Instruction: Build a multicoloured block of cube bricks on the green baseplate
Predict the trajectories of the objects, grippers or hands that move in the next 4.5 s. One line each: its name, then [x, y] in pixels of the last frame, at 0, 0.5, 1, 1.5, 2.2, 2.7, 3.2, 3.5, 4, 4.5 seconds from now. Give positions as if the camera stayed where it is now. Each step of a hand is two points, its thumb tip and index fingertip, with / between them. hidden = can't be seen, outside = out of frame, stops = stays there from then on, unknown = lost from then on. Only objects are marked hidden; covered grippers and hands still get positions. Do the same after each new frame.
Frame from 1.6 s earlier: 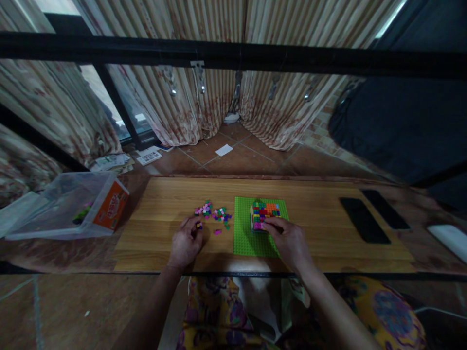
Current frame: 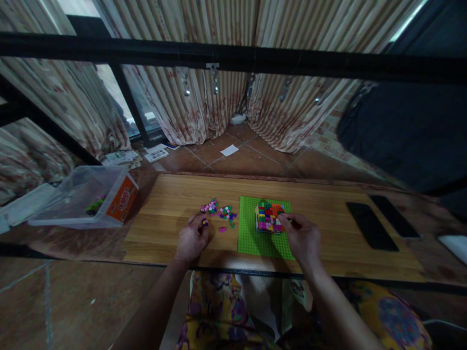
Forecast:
small green cube brick: hidden hidden [226, 219] [214, 229] [230, 241] [272, 228] [269, 225] [269, 225] [269, 226] hidden
left hand: [206, 226]/[209, 218] [205, 227]/[210, 218] [206, 229]/[211, 218] [214, 234]/[219, 227] [214, 233]/[215, 236] [215, 231]/[215, 230] [214, 230]/[215, 230] [214, 230]/[215, 230] [214, 230]/[216, 230] [223, 233]/[224, 228]
right hand: [280, 216]/[278, 219] [235, 213]/[228, 214] [228, 219]/[224, 221] [219, 229]/[214, 232] [237, 245]/[229, 245] [277, 230]/[271, 228] [273, 228]/[269, 226] [273, 228]/[268, 227] [273, 229]/[268, 227] [278, 245]/[272, 239]

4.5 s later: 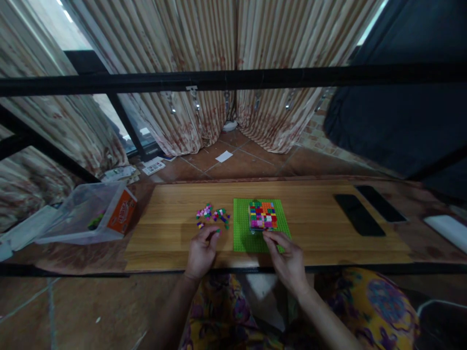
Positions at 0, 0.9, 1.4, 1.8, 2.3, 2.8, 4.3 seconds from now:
small dark cube brick: hidden [226, 231] [268, 220] [261, 218] stops
left hand: [217, 235]/[219, 230] [214, 239]/[216, 238] stops
right hand: [268, 240]/[262, 235] [229, 234]/[225, 235] [270, 223]/[266, 222] [265, 221]/[259, 219] [266, 223]/[257, 220] [269, 222]/[264, 219] [266, 218]/[267, 217]

